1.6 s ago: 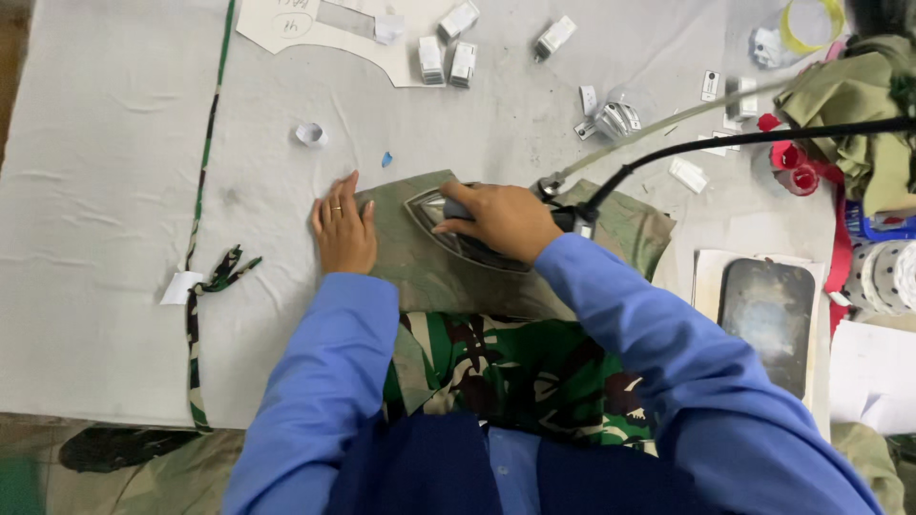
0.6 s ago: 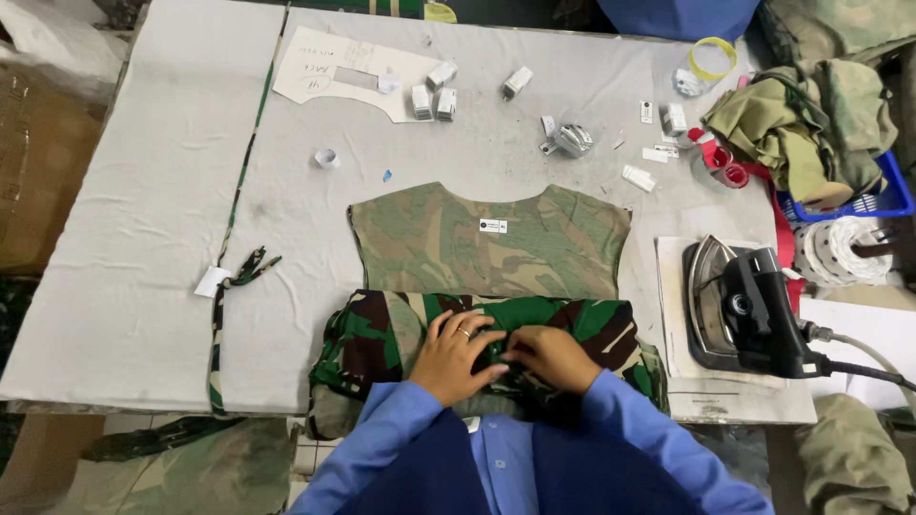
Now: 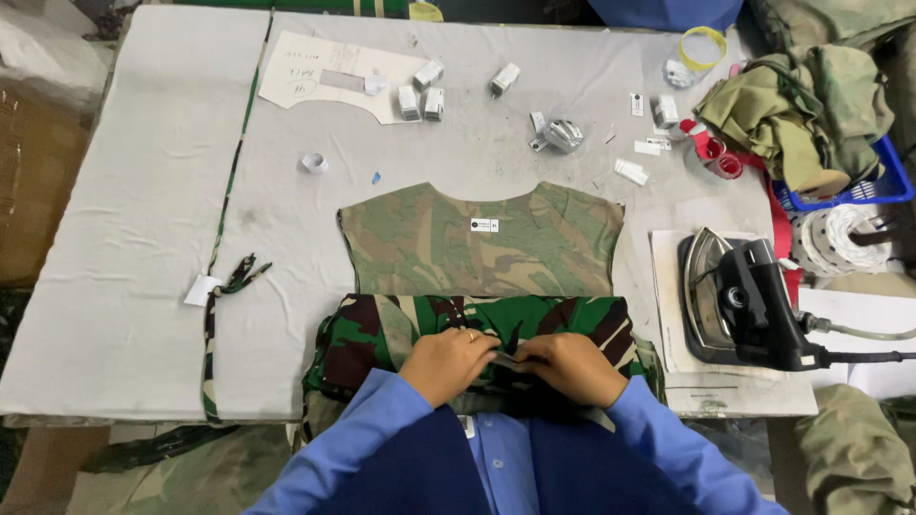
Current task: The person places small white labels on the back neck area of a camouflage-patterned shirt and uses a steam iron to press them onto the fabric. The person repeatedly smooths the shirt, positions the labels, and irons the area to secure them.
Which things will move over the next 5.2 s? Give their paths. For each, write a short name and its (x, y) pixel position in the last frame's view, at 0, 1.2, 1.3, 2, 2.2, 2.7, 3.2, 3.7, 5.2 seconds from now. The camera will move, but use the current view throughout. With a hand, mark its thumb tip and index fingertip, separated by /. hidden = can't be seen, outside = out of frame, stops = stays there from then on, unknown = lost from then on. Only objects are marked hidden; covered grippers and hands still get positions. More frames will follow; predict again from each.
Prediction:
camouflage shirt panel: (494, 340) (494, 289) (496, 253) (491, 242) (483, 247) stops
small white label: hidden hidden hidden hidden hidden (565, 129) (502, 191) (450, 225) (487, 225)
left hand: (496, 356)/(493, 344) (404, 266)/(404, 264) (391, 227)/(388, 222) (403, 187)/(387, 187) (440, 192)/(439, 167) (443, 220)/(428, 185) (486, 210)/(479, 209) (463, 221)/(466, 224) (477, 226)/(433, 183)
right hand: (517, 367)/(524, 363) (588, 318)/(591, 315) (588, 247)/(601, 239) (569, 186)/(587, 182) (583, 146)/(592, 138) (565, 130)/(570, 127) (507, 189)/(503, 189) (577, 201)/(604, 167) (498, 228)/(522, 214)

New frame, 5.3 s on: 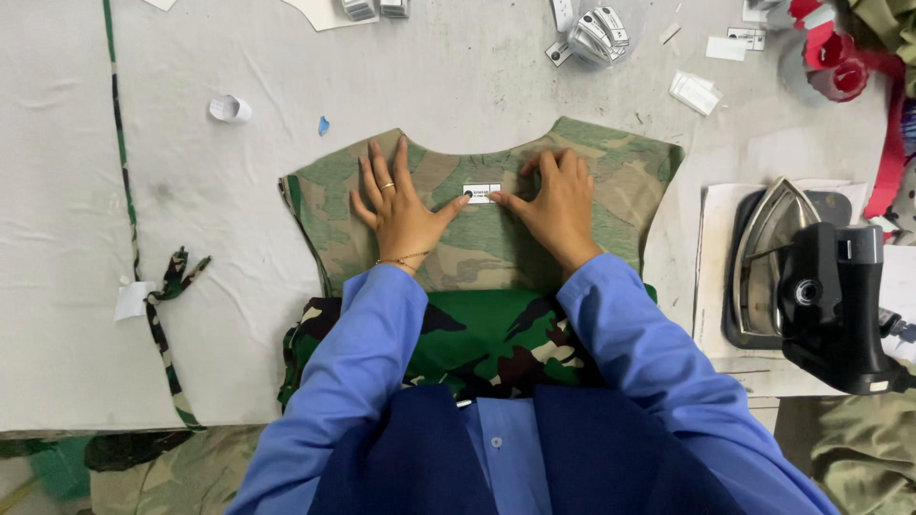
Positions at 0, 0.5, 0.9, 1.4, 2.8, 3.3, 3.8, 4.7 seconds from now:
steam iron: (809, 286) (809, 286) (810, 280) (482, 204) (806, 288) stops
camouflage shirt panel: (487, 336) (487, 336) (487, 336) (487, 336) (484, 330) (489, 335) (481, 306) (487, 221)
left hand: (466, 203)/(401, 141) (468, 203)/(405, 145) (335, 195)/(304, 163) (306, 196)/(281, 176) (473, 381)/(482, 364) (456, 380)/(469, 372) (339, 325)/(350, 304) (376, 138)/(372, 139)
right hand: (495, 200)/(531, 178) (496, 199)/(532, 176) (836, 238)/(874, 232) (412, 223)/(428, 177) (513, 379)/(515, 375) (540, 388)/(530, 375) (607, 346)/(596, 306) (609, 139)/(617, 135)

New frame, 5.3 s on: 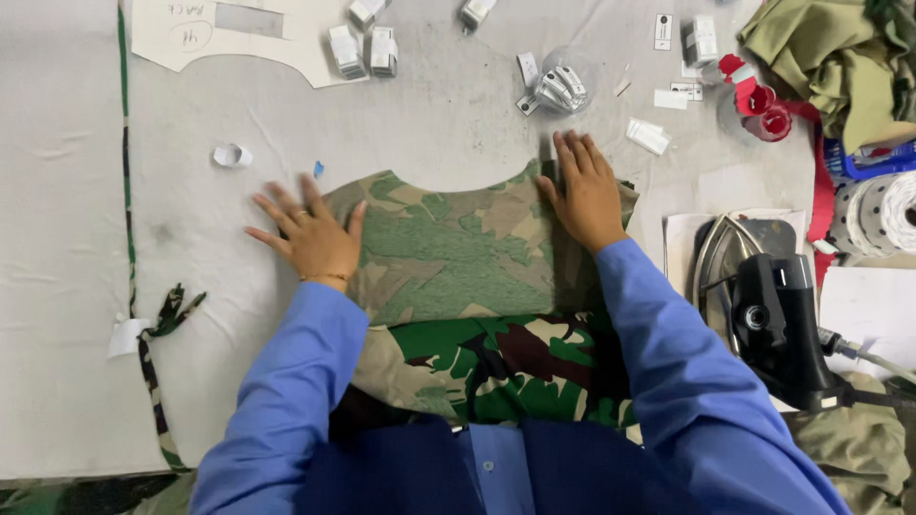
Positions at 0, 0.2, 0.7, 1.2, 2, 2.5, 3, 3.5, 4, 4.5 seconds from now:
steam iron: (761, 309) (761, 309) (761, 309) (761, 309) (761, 309) (761, 309) (734, 299) (446, 241) (786, 297) (792, 309)
camouflage shirt panel: (487, 369) (487, 369) (487, 369) (487, 369) (487, 369) (487, 369) (487, 369) (487, 369) (487, 369) (468, 363)
small white label: hidden hidden (571, 77) (508, 159) (464, 226) stops
left hand: (361, 207)/(302, 179) (442, 274)/(436, 223) (416, 239)/(397, 190) (409, 228)/(391, 193) (444, 233)/(383, 180) (441, 230)/(391, 178) (311, 226)/(283, 202) (290, 233)/(274, 212) (247, 301)/(237, 279) (300, 413)/(274, 412)
right hand: (539, 178)/(556, 134) (535, 185)/(534, 165) (570, 88)/(579, 76) (500, 167)/(501, 153) (480, 227)/(504, 214) (497, 223)/(520, 208) (719, 257)/(760, 246) (388, 254)/(405, 213) (804, 230)/(839, 244) (632, 410)/(668, 386)

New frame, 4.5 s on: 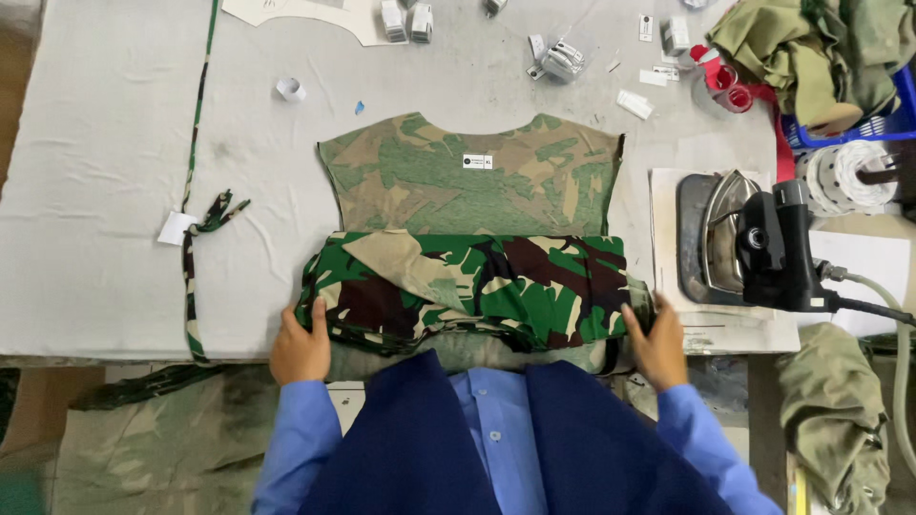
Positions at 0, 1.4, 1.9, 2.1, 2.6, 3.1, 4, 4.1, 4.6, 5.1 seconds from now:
camouflage shirt panel: (475, 289) (481, 315) (463, 284) (476, 261) (475, 223) stops
small white label: hidden hidden hidden hidden hidden hidden (569, 54) (576, 51) (486, 191) (482, 192)
left hand: (325, 301)/(298, 311) (430, 334)/(428, 306) (399, 297)/(382, 266) (359, 252)/(364, 236) (410, 162)/(389, 165) (393, 144)/(384, 144) (428, 179)/(406, 138) (428, 178)/(406, 137) (458, 193)/(417, 156) (469, 190)/(421, 141)
right hand: (622, 308)/(655, 295) (529, 315)/(531, 273) (557, 289)/(542, 270) (595, 271)/(583, 255) (553, 177)/(573, 171) (573, 156)/(577, 152) (574, 53)/(578, 45) (572, 54)/(582, 42) (500, 187)/(517, 180) (494, 193)/(520, 185)

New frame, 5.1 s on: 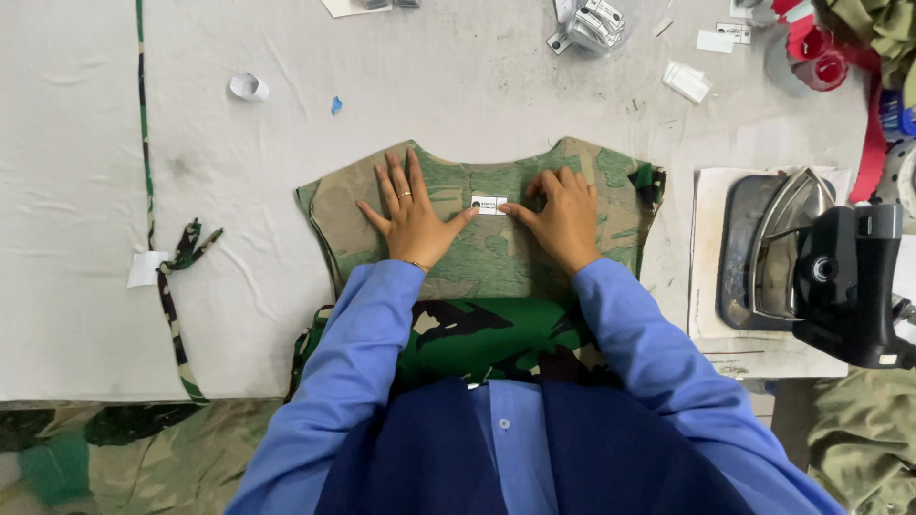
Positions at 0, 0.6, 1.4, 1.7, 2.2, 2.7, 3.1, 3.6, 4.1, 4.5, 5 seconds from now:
steam iron: (827, 266) (824, 263) (573, 195) (797, 256) (806, 261) stops
camouflage shirt panel: (490, 338) (490, 338) (490, 338) (490, 338) (483, 354) (494, 336) (487, 236) stops
left hand: (473, 213)/(411, 154) (362, 185)/(339, 156) (319, 180)/(315, 167) (354, 195)/(353, 175) (498, 354)/(503, 327) (395, 359)/(408, 348) (373, 197)/(367, 187) (394, 149)/(388, 148) (389, 152)/(365, 135) (435, 203)/(408, 156) (406, 183)/(359, 145)
right hand: (504, 212)/(535, 199) (848, 208)/(915, 190) (528, 195)/(543, 155) (808, 198)/(845, 214) (500, 388)/(512, 379) (591, 354)/(594, 347) (609, 193)/(612, 179) (630, 157)/(644, 155) (599, 150)/(628, 127) (599, 88)/(615, 61) outside

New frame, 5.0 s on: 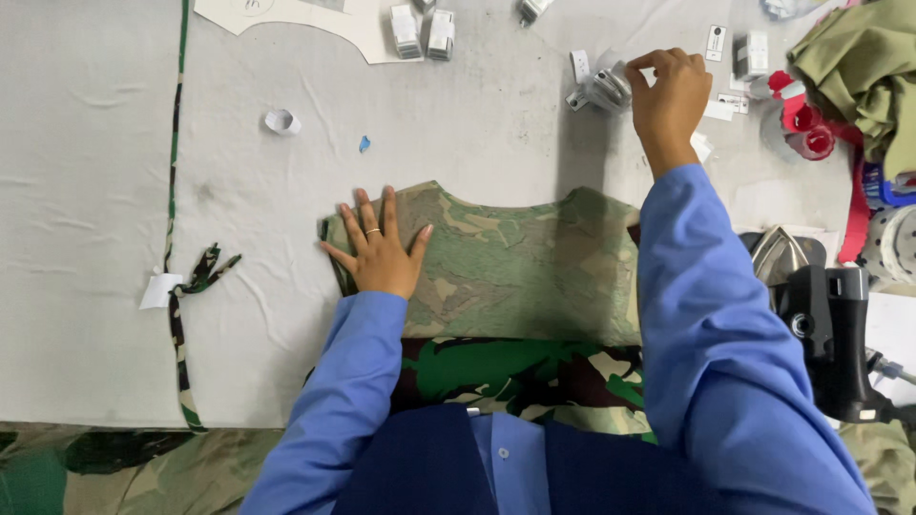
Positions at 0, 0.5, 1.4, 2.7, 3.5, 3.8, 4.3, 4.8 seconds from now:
small white label: (624, 72) (532, 237) (494, 250) (505, 254) stops
small white label: hidden (534, 219) (541, 150) (545, 169) stops
left hand: (430, 227)/(387, 188) (491, 258)/(503, 247) (490, 249)/(499, 242) (488, 264)/(428, 207) stops
right hand: (630, 67)/(631, 72) (567, 262)/(566, 246) (558, 165)/(558, 159) (520, 262)/(552, 248) stops

